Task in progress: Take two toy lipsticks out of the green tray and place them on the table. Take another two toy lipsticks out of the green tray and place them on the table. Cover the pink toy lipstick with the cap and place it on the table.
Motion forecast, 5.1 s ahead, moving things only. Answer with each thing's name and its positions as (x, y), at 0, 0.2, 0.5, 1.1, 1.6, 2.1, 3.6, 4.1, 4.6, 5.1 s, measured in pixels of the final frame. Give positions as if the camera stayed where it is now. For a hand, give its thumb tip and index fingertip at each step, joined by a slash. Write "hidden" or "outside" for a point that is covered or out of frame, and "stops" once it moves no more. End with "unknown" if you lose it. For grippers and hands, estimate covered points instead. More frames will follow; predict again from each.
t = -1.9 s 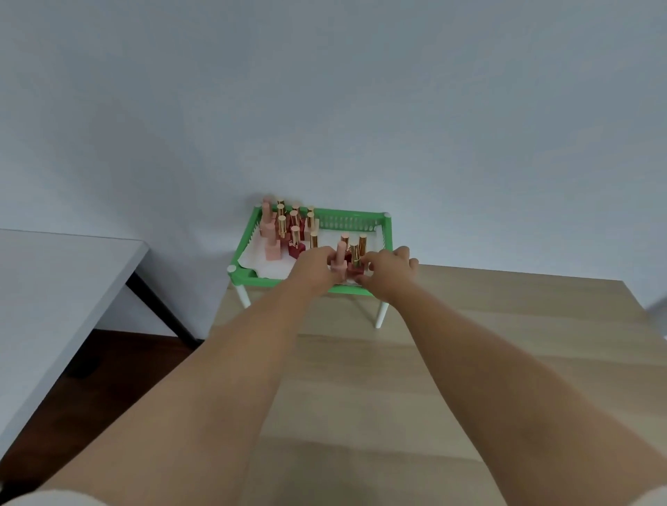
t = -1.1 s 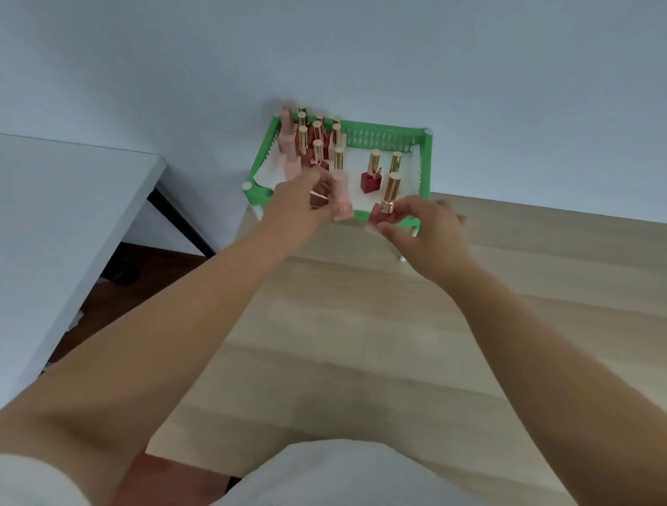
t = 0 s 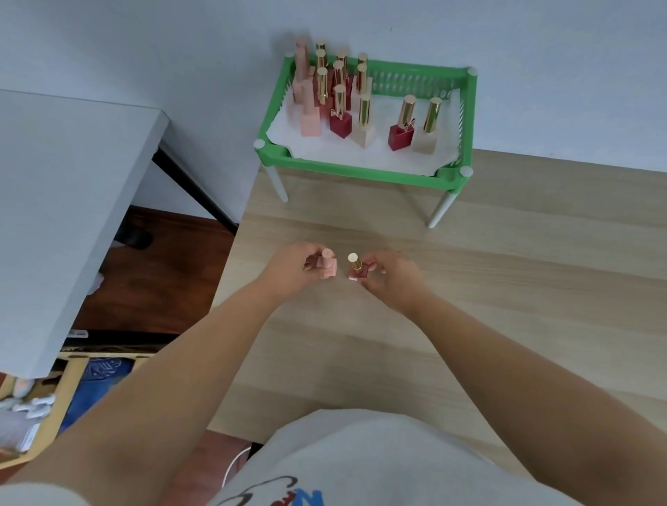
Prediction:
light pink toy lipstick with pink cap: (328, 264) (326, 266) (329, 264) (329, 264) (329, 264) (329, 264) (329, 264) (329, 266) (326, 290) (359, 301)
red toy lipstick with gold cap: (402, 127) (402, 127) (402, 127) (404, 125) (409, 116) (413, 270) (405, 282) stops
beige toy lipstick with gold cap: (427, 129) (427, 129) (427, 129) (429, 128) (451, 115) (483, 244) hidden (437, 295) stops
left hand: (324, 276)/(328, 260) (319, 280)/(328, 252) (323, 202)/(336, 180) (401, 142)/(401, 123) (406, 133)/(407, 117) (406, 283)/(415, 268) (312, 295)/(309, 277) (335, 279)/(332, 262) (328, 296)/(323, 284) (357, 311)/(357, 289)
right hand: (360, 280)/(360, 269) (364, 276)/(371, 244) (450, 198)/(450, 188) (426, 141)/(434, 123) (443, 127)/(452, 119) (467, 263)/(476, 246) (422, 260)/(413, 234) (333, 265)/(323, 253) (348, 282)/(339, 275) (396, 305)/(390, 288)

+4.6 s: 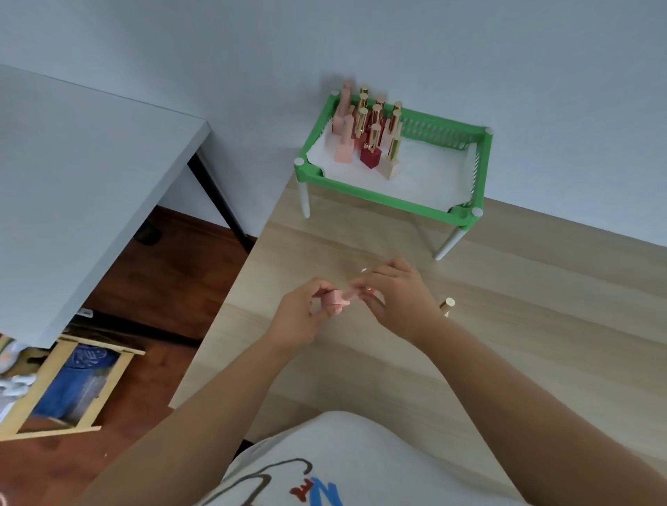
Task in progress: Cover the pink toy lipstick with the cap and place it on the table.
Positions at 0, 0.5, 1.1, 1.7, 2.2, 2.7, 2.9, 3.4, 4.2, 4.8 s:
light pink toy lipstick with pink cap: (339, 299) (373, 311) (380, 319) (382, 324) stops
left hand: (339, 306)/(336, 295) (369, 320)/(371, 299) (371, 327)/(375, 301) (375, 330)/(378, 304) (375, 332)/(379, 305) (378, 334)/(382, 306) (377, 335)/(382, 307) (376, 335)/(381, 306) (378, 336)/(384, 308) (375, 332)/(377, 310)
right hand: (362, 294)/(354, 286) (405, 318)/(401, 302) (404, 336)/(410, 300) (409, 340)/(411, 302) (414, 330)/(408, 314) (414, 340)/(409, 321) (413, 336)/(408, 319) (410, 344)/(405, 318) (413, 338)/(406, 321) (411, 334)/(404, 317)

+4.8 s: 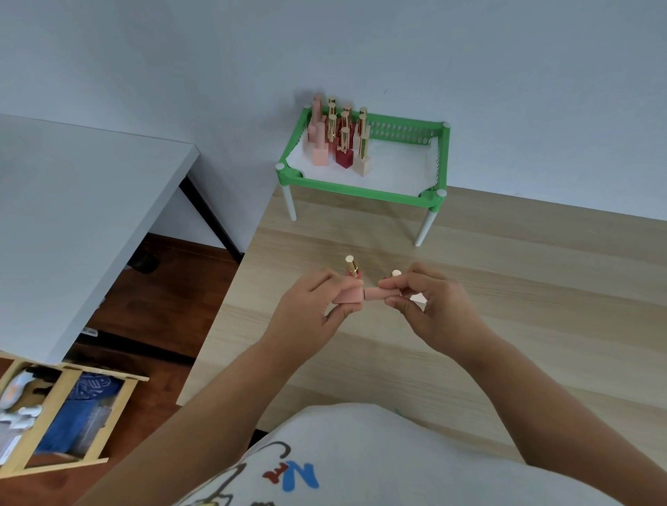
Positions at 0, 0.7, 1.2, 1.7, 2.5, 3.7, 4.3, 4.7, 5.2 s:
light pink toy lipstick with pink cap: (362, 294) (320, 269) stops
coral pink toy lipstick with gold cap: (352, 267) (352, 267) (348, 268) (349, 286) (356, 301) (356, 308) stops
left hand: (358, 300)/(357, 281) (313, 276)/(318, 274) (313, 276)/(318, 260) (347, 311)/(337, 286) (355, 311)/(358, 296) (361, 316)/(355, 294) stops
right hand: (389, 298)/(381, 284) (359, 265)/(347, 248) (353, 265)/(343, 255) (361, 283)/(350, 275) (378, 300)/(368, 293) (381, 296)/(386, 307) (390, 305)/(382, 293) (384, 316)/(380, 284) (388, 300)/(382, 298)

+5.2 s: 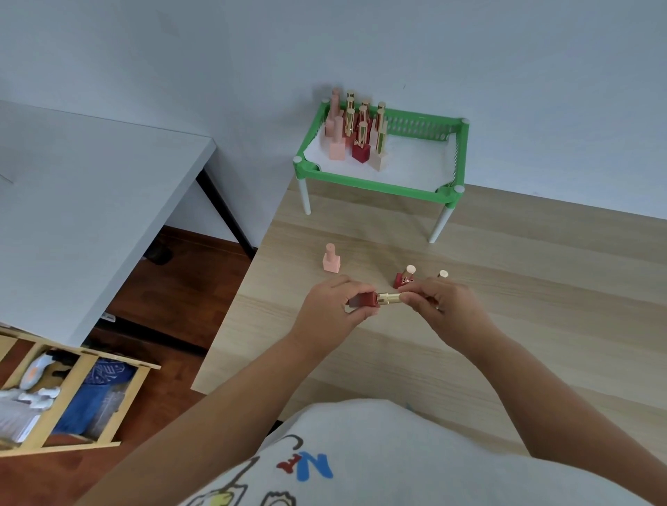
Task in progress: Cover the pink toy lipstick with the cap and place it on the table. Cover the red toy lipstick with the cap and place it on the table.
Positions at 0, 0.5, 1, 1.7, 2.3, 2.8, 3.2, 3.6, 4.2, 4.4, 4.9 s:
coral pink toy lipstick with gold cap: (376, 299) (378, 299) (372, 296) (358, 268) stops
red toy lipstick with gold cap: (404, 276) (404, 276) (404, 276) (404, 276) (404, 276) (400, 287) (387, 311) (391, 319) stops
left hand: (377, 307)/(373, 285) (377, 308)/(374, 288) (369, 306)/(361, 283) (349, 333)/(343, 301) (352, 330)/(347, 300) (373, 319)/(370, 292) (386, 324)/(381, 307) (391, 332)/(390, 323) (390, 326)/(391, 313) stops
right hand: (404, 294)/(397, 292) (402, 304)/(392, 294) (385, 284)/(380, 281) (356, 259)/(355, 256) (392, 250)/(393, 241) (405, 286)/(396, 282) (397, 310)/(388, 304) (411, 320)/(398, 311) (405, 296)/(405, 303) (404, 318)/(405, 295) (412, 308)/(408, 303)

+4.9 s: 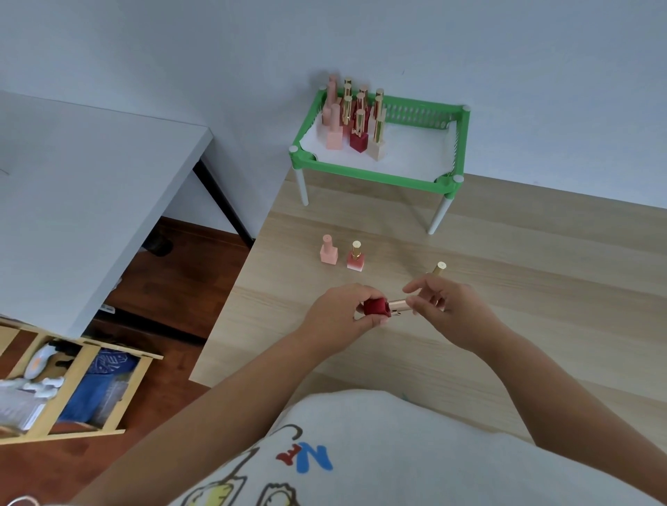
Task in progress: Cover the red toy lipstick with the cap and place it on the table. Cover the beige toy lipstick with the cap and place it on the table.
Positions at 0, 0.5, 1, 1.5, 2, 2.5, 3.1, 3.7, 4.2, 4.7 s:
red toy lipstick with gold cap: (387, 307) (385, 309) (384, 306) (385, 305) (377, 294) (385, 264) stops
beige toy lipstick with gold cap: (439, 270) (439, 270) (439, 270) (439, 270) (439, 270) (439, 270) (439, 270) (402, 309) (394, 316) (393, 309)
left hand: (388, 317)/(388, 303) (385, 320)/(386, 305) (386, 317)/(387, 302) (389, 313)/(387, 299) (380, 305)/(378, 290) (359, 334)/(355, 296) (358, 332)/(355, 296) (389, 330)/(380, 301) (383, 329)/(380, 315) (390, 318)/(387, 305)
right hand: (408, 299)/(404, 295) (411, 314)/(401, 306) (409, 295)/(401, 293) (409, 292)/(411, 302) (392, 294)/(384, 284) (388, 261)/(385, 258) (425, 262)/(424, 249) (402, 311)/(399, 307) (416, 315)/(405, 308) (411, 307)/(401, 301)

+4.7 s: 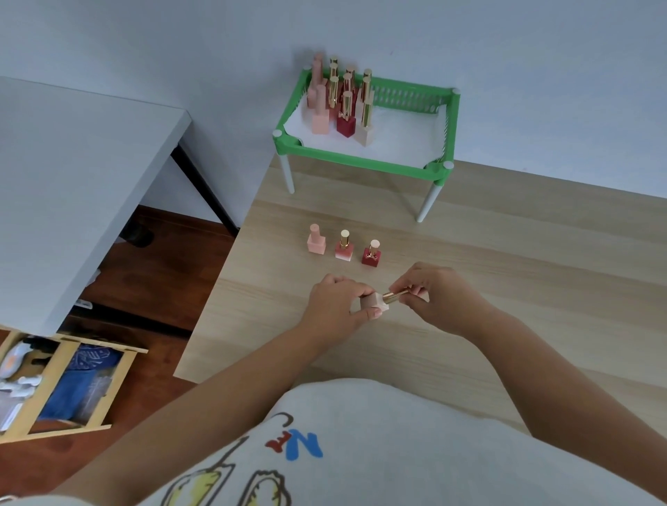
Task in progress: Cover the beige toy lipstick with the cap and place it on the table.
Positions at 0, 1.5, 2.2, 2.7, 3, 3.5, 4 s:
beige toy lipstick with gold cap: (384, 300) (389, 301) (387, 298) (387, 297) (398, 283) (398, 261) hidden
left hand: (380, 309)/(377, 295) (386, 304)/(381, 286) (385, 303)/(380, 285) (386, 301)/(378, 287) (371, 308)/(361, 273) (341, 311)/(340, 290) (312, 241)/(305, 221)
right hand: (400, 296)/(390, 291) (404, 310)/(394, 294) (397, 313)/(390, 289) (401, 298)/(393, 290) (399, 281)/(395, 276) (398, 256)/(397, 252) (360, 234)/(359, 213)

